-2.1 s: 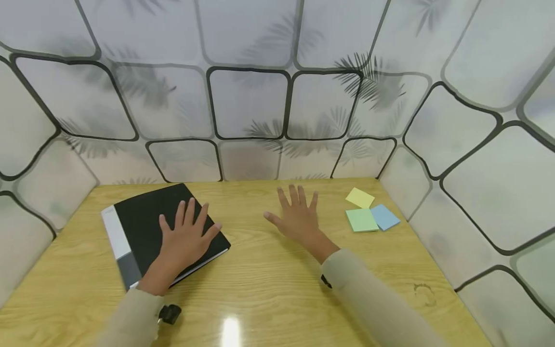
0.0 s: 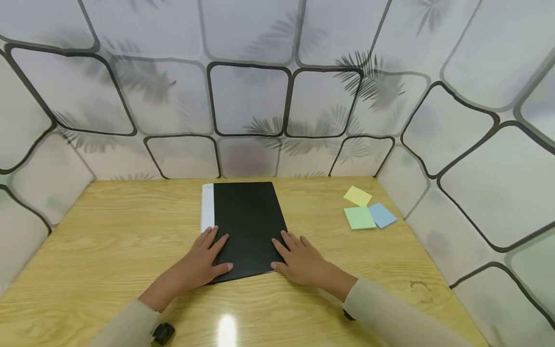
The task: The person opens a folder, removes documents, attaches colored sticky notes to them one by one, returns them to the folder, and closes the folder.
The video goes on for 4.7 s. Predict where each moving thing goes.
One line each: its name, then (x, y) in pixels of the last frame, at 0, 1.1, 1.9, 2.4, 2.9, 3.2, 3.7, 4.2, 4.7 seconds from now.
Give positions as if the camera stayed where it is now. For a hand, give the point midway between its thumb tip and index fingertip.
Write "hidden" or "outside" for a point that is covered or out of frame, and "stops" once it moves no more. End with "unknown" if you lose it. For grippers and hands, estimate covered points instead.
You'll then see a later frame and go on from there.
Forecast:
black folder: (244, 229) (254, 225) (254, 216) (234, 206) (200, 218) (200, 223) (202, 229) stops
left hand: (230, 250) (252, 260) (244, 254) (217, 255) (177, 244) (148, 249) (136, 268) (195, 231) (216, 223)
right hand: (273, 252) (288, 241) (290, 239) (287, 243) unknown

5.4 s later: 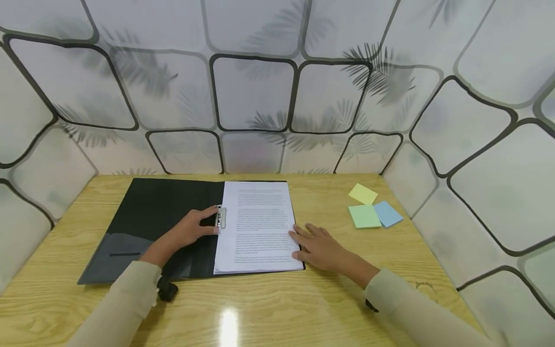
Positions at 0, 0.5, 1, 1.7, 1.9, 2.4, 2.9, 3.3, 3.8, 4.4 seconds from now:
left hand: (220, 218) (220, 218) (219, 216) (221, 205) (220, 201) (218, 193) (222, 190) (221, 194) (220, 195) (171, 232)

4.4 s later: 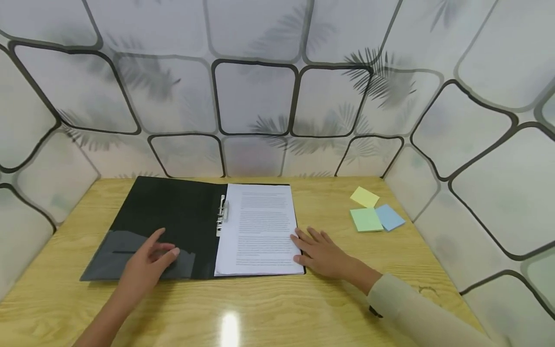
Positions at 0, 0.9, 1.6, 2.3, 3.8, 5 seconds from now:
black folder: (206, 229) (200, 228) (193, 224) (128, 224) (82, 216) (83, 219)
left hand: (173, 236) (171, 255) (160, 249) (86, 244) (104, 236) (228, 248)

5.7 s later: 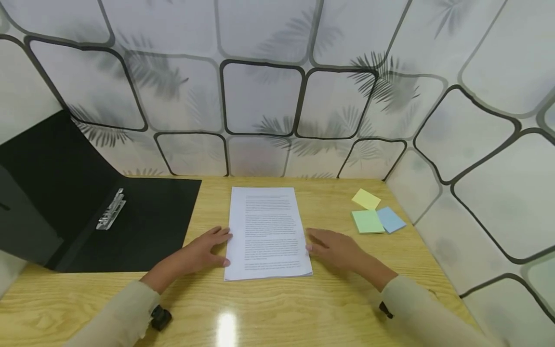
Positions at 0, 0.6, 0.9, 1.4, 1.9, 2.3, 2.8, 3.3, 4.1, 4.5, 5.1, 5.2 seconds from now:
green sticky note pad: (368, 222) (368, 222) (366, 222) (368, 222) (352, 222) (330, 223) (304, 231) (269, 244) (266, 252) (264, 262) (264, 265) (263, 266)
right hand: (308, 236) (362, 220) (367, 220) (366, 221) (352, 221) (328, 222) (301, 231) (268, 245) (268, 245) (271, 240) (272, 246) (273, 245)

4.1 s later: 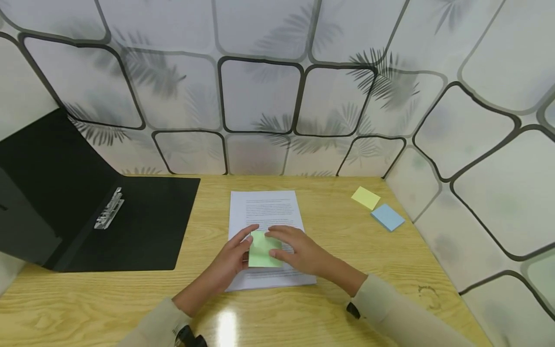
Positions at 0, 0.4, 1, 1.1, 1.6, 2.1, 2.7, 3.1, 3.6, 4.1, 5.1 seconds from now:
green sticky note pad: (265, 251) (263, 261) (263, 264) (262, 265) (257, 268) (247, 267) (173, 294) (158, 299) (157, 300) (156, 293) (156, 293)
single green sticky note: hidden (270, 245) (272, 247) (272, 247) (274, 243) (279, 230) (291, 228) (291, 229) (292, 231) (287, 231) (260, 258)
left hand: (255, 230) (260, 237) (260, 242) (259, 243) (255, 247) (241, 250) (170, 274) (153, 280) (151, 283) (211, 257) (248, 243)
right hand: (268, 244) (270, 238) (271, 244) (272, 243) (275, 237) (283, 224) (295, 222) (295, 223) (297, 224) (291, 225) (268, 246)

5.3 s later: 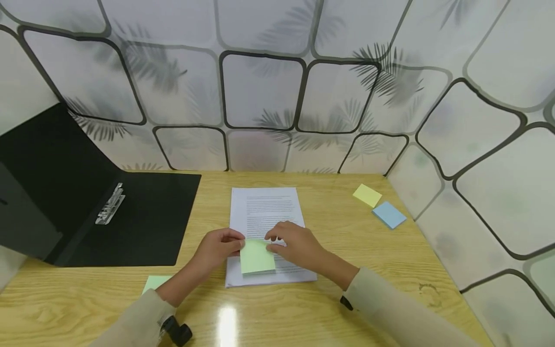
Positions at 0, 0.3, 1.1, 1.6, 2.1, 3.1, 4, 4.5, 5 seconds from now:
single green sticky note: (258, 256) (252, 257) (247, 258) stops
left hand: (245, 240) (240, 242) (236, 247) stops
right hand: (266, 242) (263, 243) (258, 246) (253, 244) (263, 242) (266, 244) (269, 239) (353, 197) (382, 210)

